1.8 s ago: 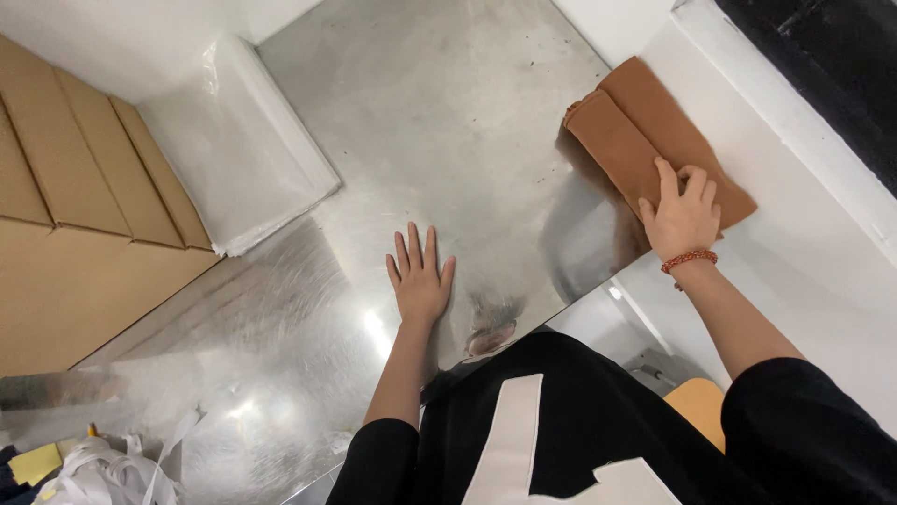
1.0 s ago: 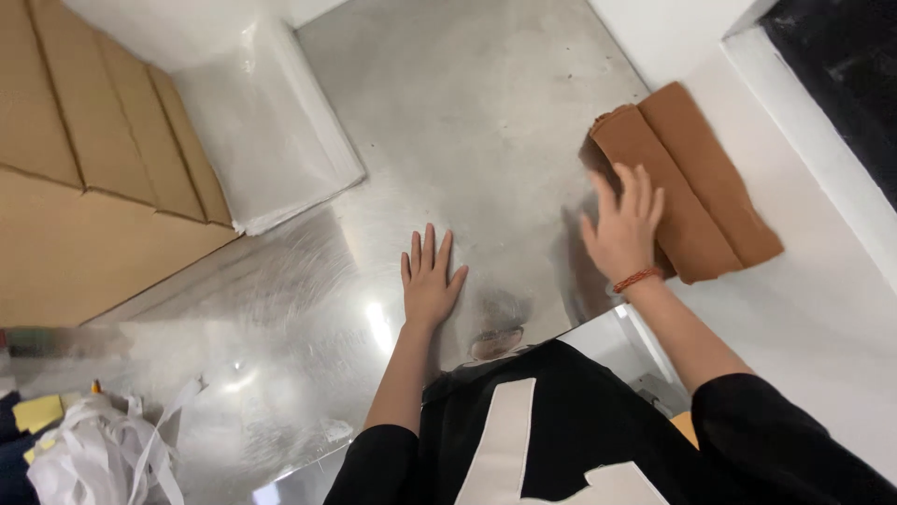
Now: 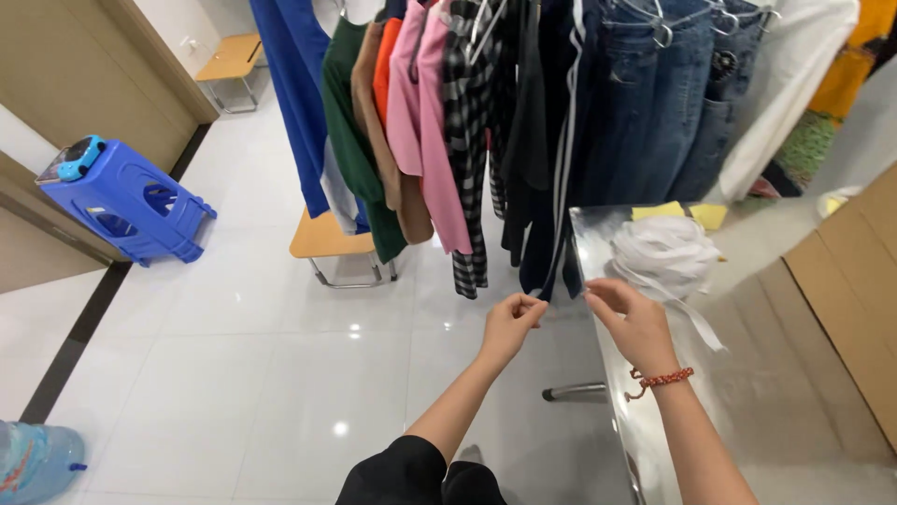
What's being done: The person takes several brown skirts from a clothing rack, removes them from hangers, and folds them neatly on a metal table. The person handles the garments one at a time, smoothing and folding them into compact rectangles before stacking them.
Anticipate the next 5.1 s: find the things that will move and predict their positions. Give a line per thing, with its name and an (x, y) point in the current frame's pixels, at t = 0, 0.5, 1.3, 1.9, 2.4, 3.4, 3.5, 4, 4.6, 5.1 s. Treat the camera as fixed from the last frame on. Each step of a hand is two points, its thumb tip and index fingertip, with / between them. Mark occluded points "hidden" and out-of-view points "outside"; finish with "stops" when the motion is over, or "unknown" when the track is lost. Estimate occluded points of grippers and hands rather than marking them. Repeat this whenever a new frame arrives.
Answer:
tan patterned shirt: (388, 154) (388, 154) (388, 154) (399, 191) (404, 172) (413, 195) (412, 199) (423, 210) (511, 242) (599, 398)
metal wire hanger: hidden hidden outside outside outside outside outside (377, 12) hidden hidden
left hand: (546, 302)/(543, 304) (409, 156)/(415, 156) (393, 32)/(388, 3) (370, 29)/(368, 9) (384, 28)/(377, 44) (387, 93)/(391, 96) (386, 92)/(391, 94) (385, 72)/(387, 68) (461, 147)/(470, 138) (543, 370)/(555, 353)
right hand: (585, 297)/(585, 283) (468, 138)/(464, 140) (422, 7)/outside (415, 14)/(406, 4) (389, 19)/(382, 20) outside outside (416, 32)/(409, 19) (506, 162)/(508, 164) (635, 272)/(635, 280)

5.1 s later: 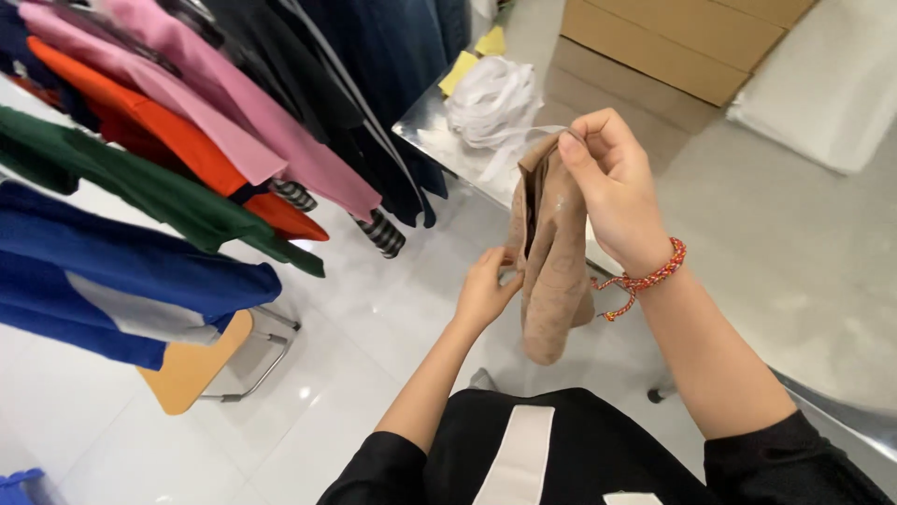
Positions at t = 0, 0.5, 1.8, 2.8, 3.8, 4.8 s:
tan patterned shirt: (552, 252) (706, 328) (628, 403) (640, 417) (639, 420) (684, 466)
left hand: (524, 280)/(518, 258) (623, 302)/(629, 285) (618, 270)/(617, 276) (698, 395)/(704, 387) (698, 453)/(760, 456) (655, 409)/(672, 393)
right hand: (565, 138)/(570, 144) (886, 266)/(878, 273) outside (706, 415)/(695, 413) (738, 448)/(780, 486) (790, 487)/(809, 494)

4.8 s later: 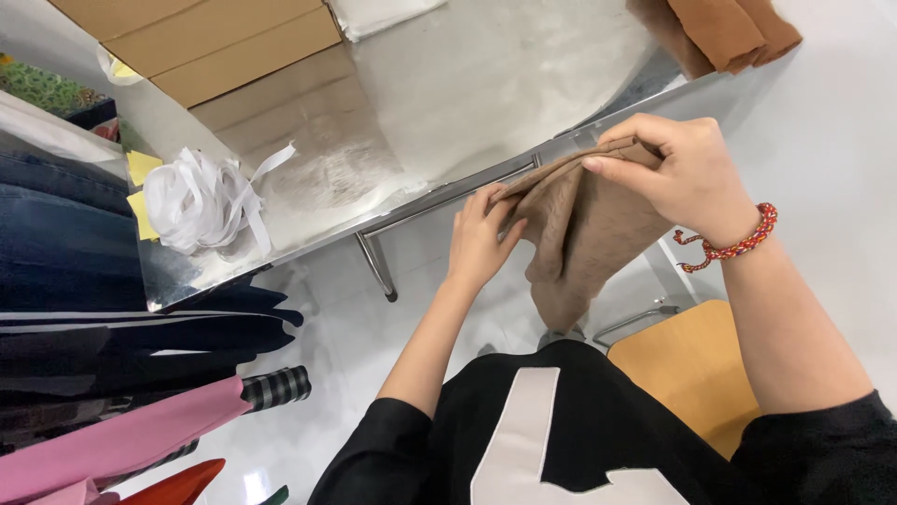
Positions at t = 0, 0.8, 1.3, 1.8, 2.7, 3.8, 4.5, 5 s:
tan patterned shirt: (582, 231) (628, 213) (594, 224) (567, 202) (548, 209) (573, 197) (560, 169) (549, 38)
left hand: (523, 224)/(517, 204) (492, 244)/(497, 244) (425, 200)/(430, 200) (438, 179)/(444, 185) (377, 157)/(383, 157) (432, 200)/(430, 197) (406, 215)/(396, 223) (360, 71)/(361, 75)
right hand: (591, 162)/(602, 153) (701, 121)/(711, 133) (687, 206)/(711, 187) (719, 160)/(720, 157) (672, 175)/(671, 171) (708, 134)/(710, 128) (695, 58)/(697, 54) outside

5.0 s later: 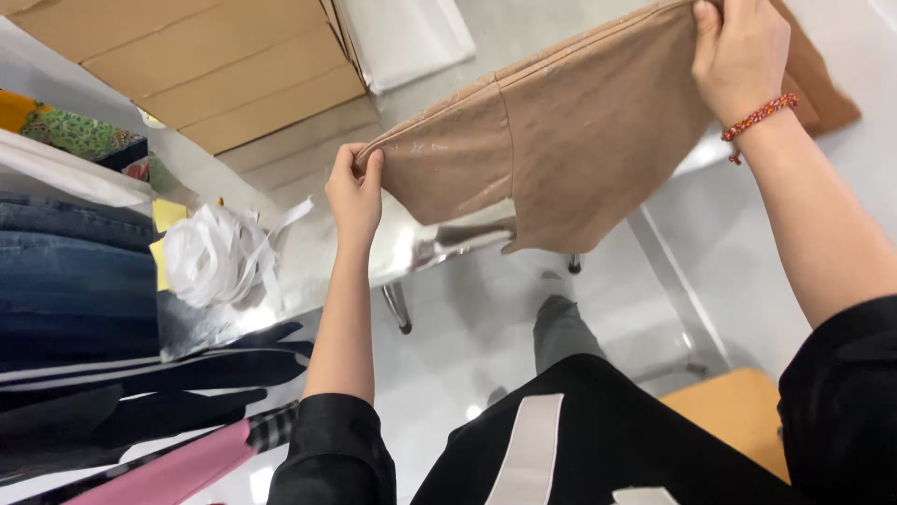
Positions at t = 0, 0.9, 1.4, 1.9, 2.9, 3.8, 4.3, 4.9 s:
tan patterned shirt: (575, 133) (569, 104) (574, 98) (568, 78) (584, 103) (579, 112) (578, 106) (586, 113)
left hand: (375, 156)/(376, 159) (418, 102)/(414, 106) (437, 106)/(420, 106) (469, 125)/(435, 95) (522, 140)/(516, 130) (529, 65)/(526, 52) (516, 61)/(508, 43) (516, 76)/(515, 76)
right hand: (704, 1)/(718, 9) (576, 13)/(580, 11) (534, 48)/(529, 41) (490, 112)/(491, 107) (591, 87)/(612, 58) (609, 19)/(616, 12) (604, 18)/(604, 20) (615, 36)/(612, 45)

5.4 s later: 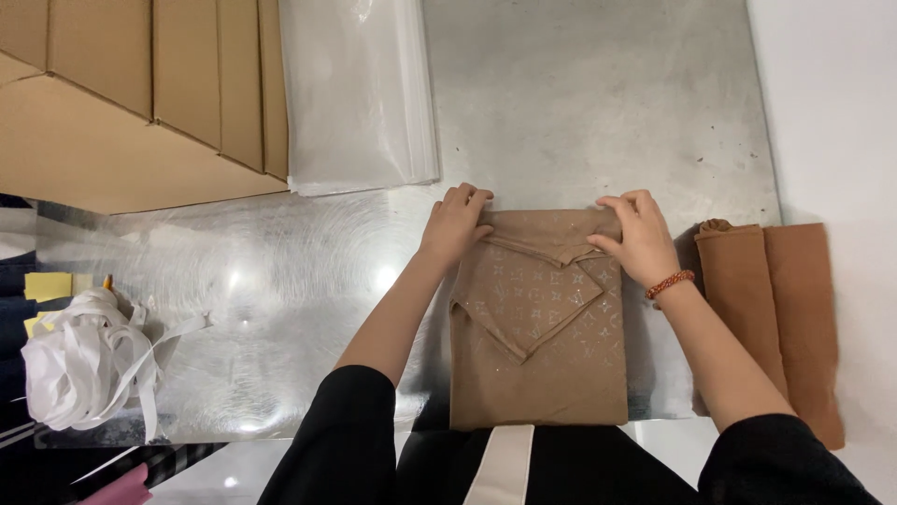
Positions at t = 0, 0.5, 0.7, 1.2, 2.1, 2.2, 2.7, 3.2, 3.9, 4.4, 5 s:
tan patterned shirt: (540, 317) (539, 331) (539, 334) (542, 341) (538, 358) (539, 362) (538, 368) (537, 377) (541, 363) (540, 363) (536, 338)
left hand: (488, 229)/(488, 202) (486, 255)/(487, 252) (489, 261)/(484, 258) (478, 271)/(477, 255) (492, 339)/(473, 298) (490, 343)/(473, 298) (497, 343)/(478, 293) (481, 329)/(481, 311) (481, 302)/(480, 276) (482, 311)/(487, 305) (479, 266)/(480, 243)
right hand: (594, 240)/(600, 205) (607, 254)/(608, 253) (597, 271)/(607, 267) (604, 274)/(606, 256) (544, 306)/(549, 274) (544, 308)/(550, 275) (546, 307)/(545, 286) (544, 331)/(551, 313) (552, 302)/(558, 289) (554, 313)/(568, 287) (553, 273)/(555, 251)

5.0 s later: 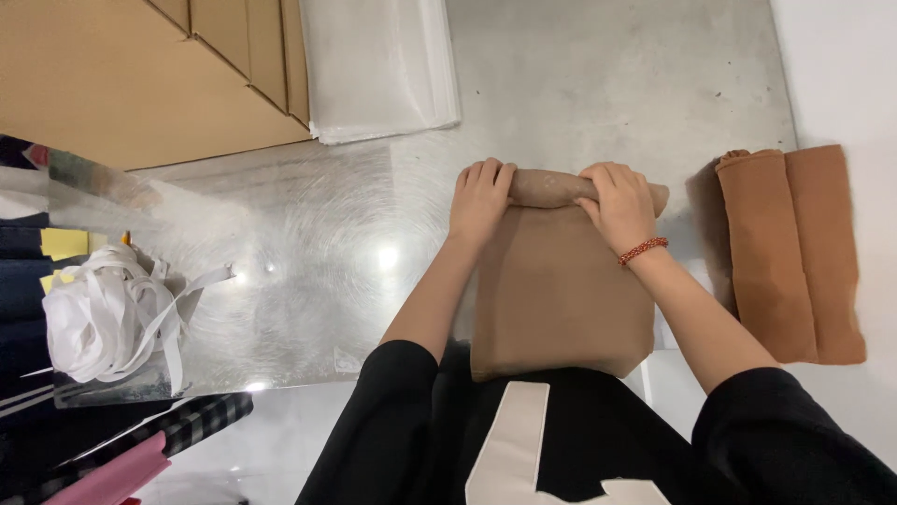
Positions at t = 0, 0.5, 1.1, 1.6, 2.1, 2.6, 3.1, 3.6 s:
tan patterned shirt: (563, 267) (568, 281) (564, 256) (566, 269) (565, 282) (561, 269) (548, 256) (539, 276)
left hand: (504, 200)/(506, 174) (505, 251)/(509, 227) (515, 209)/(528, 176) (512, 239)/(526, 215) (521, 261)/(529, 230) (526, 260)/(528, 223) (502, 262)/(513, 240) (505, 271)/(511, 251)
right hand: (579, 201)/(583, 177) (581, 230)/(591, 194) (579, 214)/(579, 187) (582, 241)/(589, 202) (573, 266)/(586, 233) (569, 265)/(580, 231) (567, 252)/(583, 237) (547, 304)/(566, 266)

